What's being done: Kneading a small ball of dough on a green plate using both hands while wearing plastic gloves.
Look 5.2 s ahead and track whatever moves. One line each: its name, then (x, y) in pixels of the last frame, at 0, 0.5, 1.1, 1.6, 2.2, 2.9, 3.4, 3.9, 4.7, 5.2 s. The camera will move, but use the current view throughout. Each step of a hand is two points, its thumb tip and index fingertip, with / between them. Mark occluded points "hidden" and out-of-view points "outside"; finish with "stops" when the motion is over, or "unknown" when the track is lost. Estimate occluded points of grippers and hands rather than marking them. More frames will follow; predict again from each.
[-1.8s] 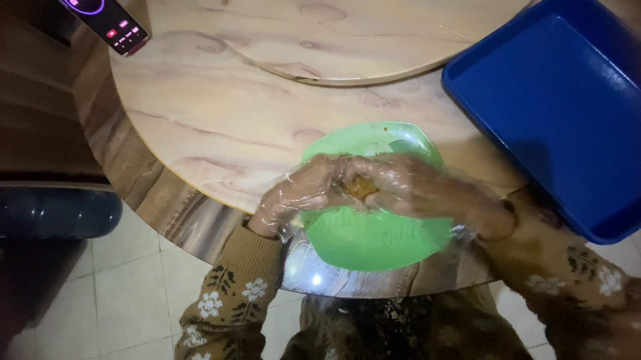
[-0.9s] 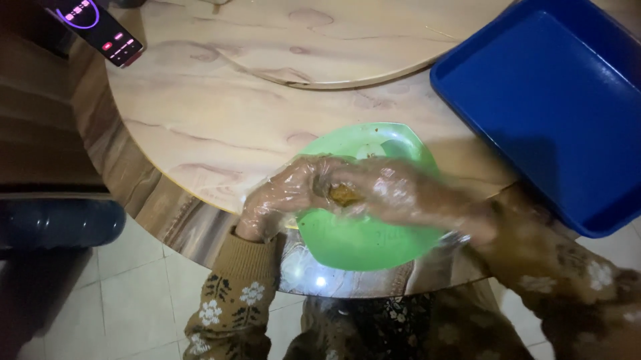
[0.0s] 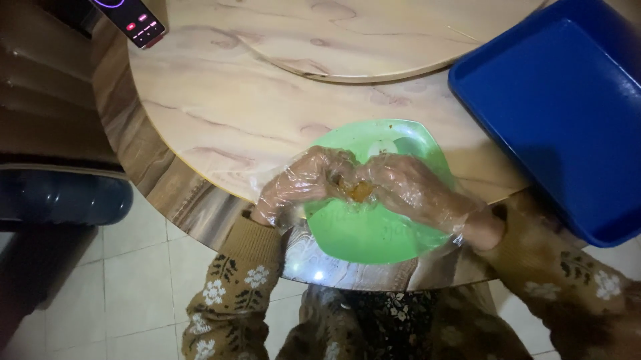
small brown dough ball: (356, 190) (357, 182) (373, 186) (372, 190) (353, 189) (351, 197) (357, 187) (356, 194) (348, 192) (346, 194)
left hand: (352, 203)/(353, 187) (365, 205)/(364, 181) (362, 204)/(365, 183) (368, 202)/(380, 173) (344, 195)/(353, 186) (350, 199)/(347, 190) (356, 201)/(347, 193) (315, 197)/(349, 190) (333, 195)/(341, 178) (330, 199)/(349, 156)
right hand: (366, 189)/(361, 188) (354, 193)/(350, 178) (370, 180)/(367, 174) (400, 119)/(392, 137) (358, 209)/(351, 170) (354, 197)/(350, 184) (369, 183)/(369, 185) (380, 171)/(367, 177) (347, 214)/(336, 169) (355, 194)/(343, 183)

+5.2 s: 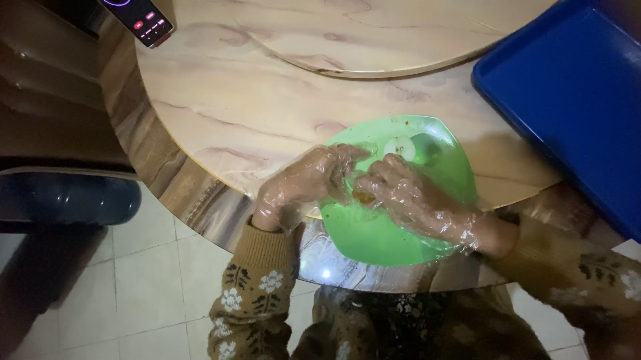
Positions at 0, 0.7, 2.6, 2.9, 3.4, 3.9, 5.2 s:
small brown dough ball: (365, 195) (383, 190) (368, 212) (373, 212) (373, 204) (373, 209) (381, 172)
left hand: (349, 200)/(369, 156) (358, 209)/(376, 157) (359, 217)/(364, 206) (355, 217)/(355, 220) (363, 214)/(358, 208) (365, 216)/(375, 206) (365, 178)/(361, 171)
right hand: (375, 195)/(362, 183) (378, 194)/(372, 180) (380, 205)/(379, 192) (378, 215)/(368, 197) (390, 212)/(385, 197) (387, 235)/(376, 201) (386, 162)/(386, 152)

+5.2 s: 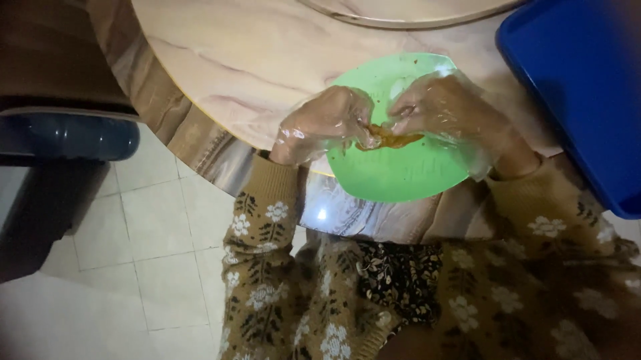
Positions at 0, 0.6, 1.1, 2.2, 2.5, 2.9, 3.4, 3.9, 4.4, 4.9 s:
small brown dough ball: (388, 137) (382, 133) (386, 130) (369, 138) (368, 139) (382, 135) hidden hidden hidden (374, 137)
left hand: (371, 143)/(367, 135) (347, 149)/(358, 142) (359, 129)/(359, 126) (357, 142)/(355, 126) (353, 143)/(365, 111) (358, 148)/(369, 105) (340, 140)/(352, 120) (361, 143)/(372, 115) (361, 147)/(375, 115) (384, 156)/(381, 131)
right hand: (394, 128)/(394, 116) (393, 139)/(386, 129) (408, 121)/(391, 109) (383, 116)/(361, 112) (374, 134)/(363, 118) (368, 142)/(369, 128) (359, 146)/(366, 142) (362, 138)/(368, 137) (356, 149)/(359, 130) (379, 146)/(378, 136)

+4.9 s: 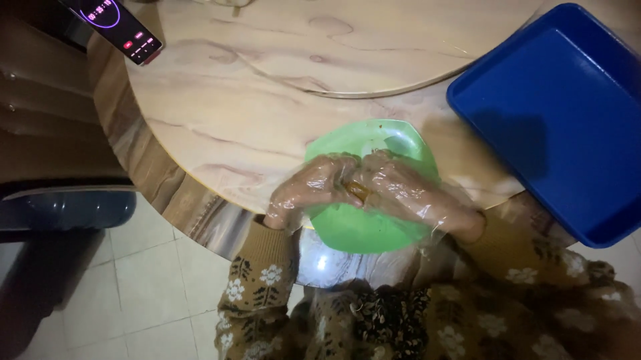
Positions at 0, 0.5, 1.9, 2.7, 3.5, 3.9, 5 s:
left hand: (367, 206)/(361, 184) (365, 208)/(369, 172) (353, 207)/(365, 173) (355, 201)/(363, 172) (355, 204)/(361, 176) (370, 198)/(362, 187) (364, 199)/(357, 191)
right hand: (361, 198)/(360, 189) (354, 200)/(357, 195) (392, 187)/(374, 174) (379, 196)/(380, 171) (362, 192)/(361, 175) (372, 174)/(374, 168) (386, 186)/(378, 177)

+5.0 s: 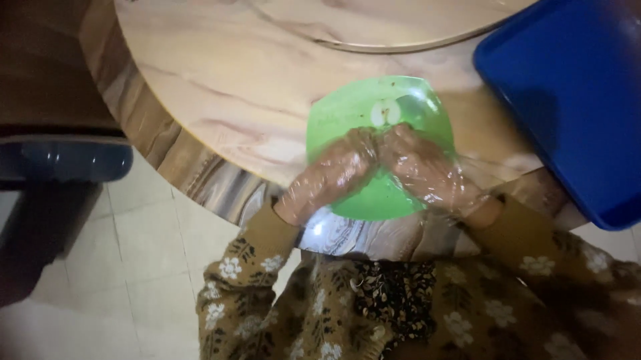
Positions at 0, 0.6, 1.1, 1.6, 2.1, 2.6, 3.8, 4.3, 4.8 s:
small brown dough ball: hidden (381, 152) (366, 156) (365, 159) (360, 155) (376, 159) (386, 162) (373, 157) (371, 154)
left hand: (371, 166)/(364, 158) (370, 172)/(370, 153) (355, 160)/(371, 147) (349, 159)/(366, 138) (353, 166)/(367, 143) (365, 179)/(379, 137) (370, 178)/(373, 153) (375, 170)/(380, 153) (360, 173)/(356, 157)
right hand: (394, 154)/(387, 144) (384, 171)/(373, 139) (372, 160)/(375, 146) (377, 178)/(361, 138) (376, 160)/(375, 147) (380, 170)/(371, 144) (395, 175)/(388, 156) (385, 168)/(389, 158) (381, 165)/(371, 141)

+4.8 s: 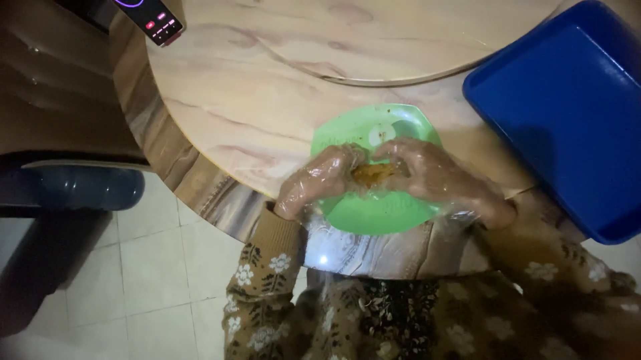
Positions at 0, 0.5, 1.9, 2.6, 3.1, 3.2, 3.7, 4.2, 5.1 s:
small brown dough ball: (374, 175) (370, 186) (379, 173) (377, 174) (390, 179) (391, 180) (389, 181) (363, 179) (381, 191)
left hand: (364, 193)/(360, 178) (364, 198)/(371, 177) (375, 178)/(375, 169) (379, 188)/(379, 167) (398, 191)/(393, 161) (396, 192)/(396, 161) (387, 197)/(385, 164) (364, 191)/(365, 179) (381, 204)/(393, 176)
right hand: (383, 184)/(373, 162) (377, 205)/(360, 170) (381, 189)/(372, 162) (382, 183)/(374, 163) (381, 157)/(378, 152) (383, 158)/(380, 154) (388, 157)/(384, 153) (376, 202)/(372, 181) (370, 157)/(398, 169)

